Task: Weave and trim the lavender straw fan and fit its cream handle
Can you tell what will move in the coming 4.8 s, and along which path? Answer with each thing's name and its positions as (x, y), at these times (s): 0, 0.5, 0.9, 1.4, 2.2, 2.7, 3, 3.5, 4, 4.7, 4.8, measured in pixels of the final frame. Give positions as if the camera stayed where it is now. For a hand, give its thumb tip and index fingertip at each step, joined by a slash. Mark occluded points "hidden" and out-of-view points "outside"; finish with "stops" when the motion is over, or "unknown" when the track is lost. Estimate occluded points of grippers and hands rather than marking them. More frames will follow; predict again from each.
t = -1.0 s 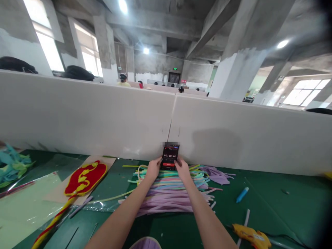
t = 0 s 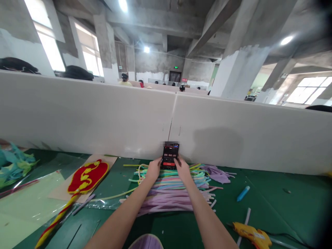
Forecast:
lavender woven fan with cream handle: (146, 243) (146, 243) (146, 243) (146, 243) (146, 243) (154, 243) (153, 248) outside outside outside outside
left hand: (161, 160)/(165, 156) (158, 180)/(162, 174) (160, 229)/(161, 225) (154, 218)/(153, 213) (158, 199)/(155, 191) (140, 219)/(143, 215) outside outside outside outside outside
right hand: (176, 158)/(176, 153) (192, 204)/(188, 200) outside outside outside outside outside outside outside outside outside

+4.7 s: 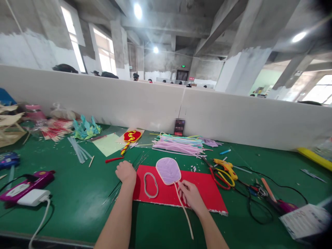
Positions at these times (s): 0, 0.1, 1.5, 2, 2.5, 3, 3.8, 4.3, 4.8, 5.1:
bunch of thin metal wires: (119, 185) (119, 185) (119, 185) (119, 185) (119, 185) (119, 185) (130, 176) (129, 175) stops
left hand: (130, 164)/(127, 165) (130, 163)/(128, 164) (167, 163)/(165, 154) (166, 161)/(167, 164) (167, 161)/(166, 165) (169, 164)/(168, 164) (133, 173)/(132, 174) (130, 171)/(131, 173) (130, 171)/(132, 171) (131, 169)/(133, 169)
right hand: (179, 181)/(180, 191) (179, 181)/(180, 191) (204, 172)/(198, 170) (201, 173)/(197, 172) (199, 173)/(198, 172) (201, 173)/(199, 176) stops

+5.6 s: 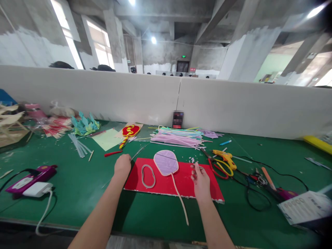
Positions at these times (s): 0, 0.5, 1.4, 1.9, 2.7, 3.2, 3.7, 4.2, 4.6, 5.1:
lavender woven fan with cream handle: (166, 163) (166, 163) (166, 163) (166, 163) (166, 163) (166, 163) (167, 162) (168, 163) (174, 161) (190, 167)
left hand: (129, 160)/(132, 161) (155, 154)/(158, 154) (165, 160)/(167, 163) (166, 161)/(169, 162) (166, 148)/(169, 146) (166, 151)/(167, 147) (160, 155)/(158, 151) (161, 155)/(159, 150) (168, 149)/(167, 143) (162, 140)/(165, 148)

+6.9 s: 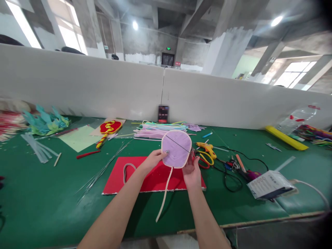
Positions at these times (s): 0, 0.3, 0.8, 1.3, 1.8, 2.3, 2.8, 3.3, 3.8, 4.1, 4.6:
lavender woven fan with cream handle: (176, 149) (173, 144) (143, 148) (145, 151) (149, 152) (147, 151) (176, 158) (180, 162) (174, 149) stops
single thin dark wire: (182, 147) (180, 153) (177, 157) (179, 159) (179, 159) (180, 159) (175, 148) (172, 139) hidden hidden hidden
left hand: (168, 153)/(169, 155) (165, 150)/(166, 151) (159, 149)/(156, 152) (162, 153)/(157, 157) (166, 155)/(160, 161) (164, 153)/(158, 156) (166, 148)/(167, 154) (176, 159)/(175, 159) (169, 151)/(169, 150) stops
right hand: (198, 156)/(194, 153) (196, 157)/(195, 157) (194, 158)/(196, 158) (194, 159)/(195, 158) (194, 159)/(195, 158) (192, 159)/(195, 158) (192, 160)/(193, 156) (190, 160)/(186, 157) (191, 159)/(192, 156) (191, 158)/(192, 156) (188, 157)/(187, 155)

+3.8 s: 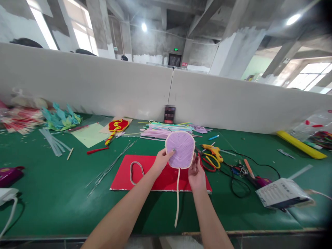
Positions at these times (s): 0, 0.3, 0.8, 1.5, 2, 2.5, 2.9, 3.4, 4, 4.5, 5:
lavender woven fan with cream handle: (180, 149) (180, 149) (181, 150) (194, 152) (164, 146) (156, 149) (156, 149) (170, 158) (187, 154) (176, 157) (175, 156)
single thin dark wire: hidden hidden hidden hidden hidden hidden (204, 169) (196, 175) (187, 183) (181, 180) (180, 181)
left hand: (175, 151)/(175, 150) (175, 151)/(175, 150) (176, 152)/(176, 152) (183, 159)/(186, 156) (171, 151)/(171, 152) (171, 156)/(167, 157) (170, 156)/(167, 157) (181, 165)/(180, 170) (173, 157)/(179, 160) (177, 166)/(179, 164) (172, 160)/(175, 158)
right hand: (197, 160)/(198, 157) (197, 160)/(198, 157) (194, 158)/(193, 156) (195, 159)/(194, 157) (199, 159)/(198, 159) (204, 160)/(203, 160) (222, 147)/(219, 149) (185, 154)/(185, 157) (192, 154)/(192, 155) (189, 153)/(187, 155) (191, 157)/(188, 159)

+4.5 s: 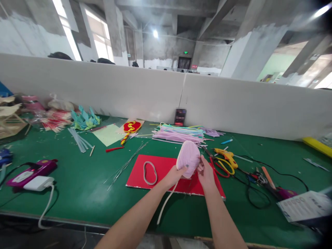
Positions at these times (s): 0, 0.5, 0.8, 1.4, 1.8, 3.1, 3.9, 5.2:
lavender woven fan with cream handle: (188, 159) (187, 158) (189, 157) (186, 156) (178, 149) (165, 145) (158, 145) (163, 144)
single thin dark wire: (193, 182) (192, 183) (192, 185) (192, 183) (194, 181) (200, 167) (197, 167) (186, 160)
left hand: (189, 167)/(191, 166) (185, 161)/(186, 159) (185, 161)/(187, 159) (184, 160)/(185, 159) (177, 155)/(184, 155) (168, 150)/(171, 147) (161, 146)/(167, 142) (168, 148)/(173, 145)
right hand: (201, 156)/(199, 158) (203, 160)/(200, 162) (201, 161)/(201, 162) (200, 159)/(197, 159) (202, 156)/(201, 160) (199, 157)/(199, 150) (188, 162)/(190, 164) (191, 161)/(192, 163)

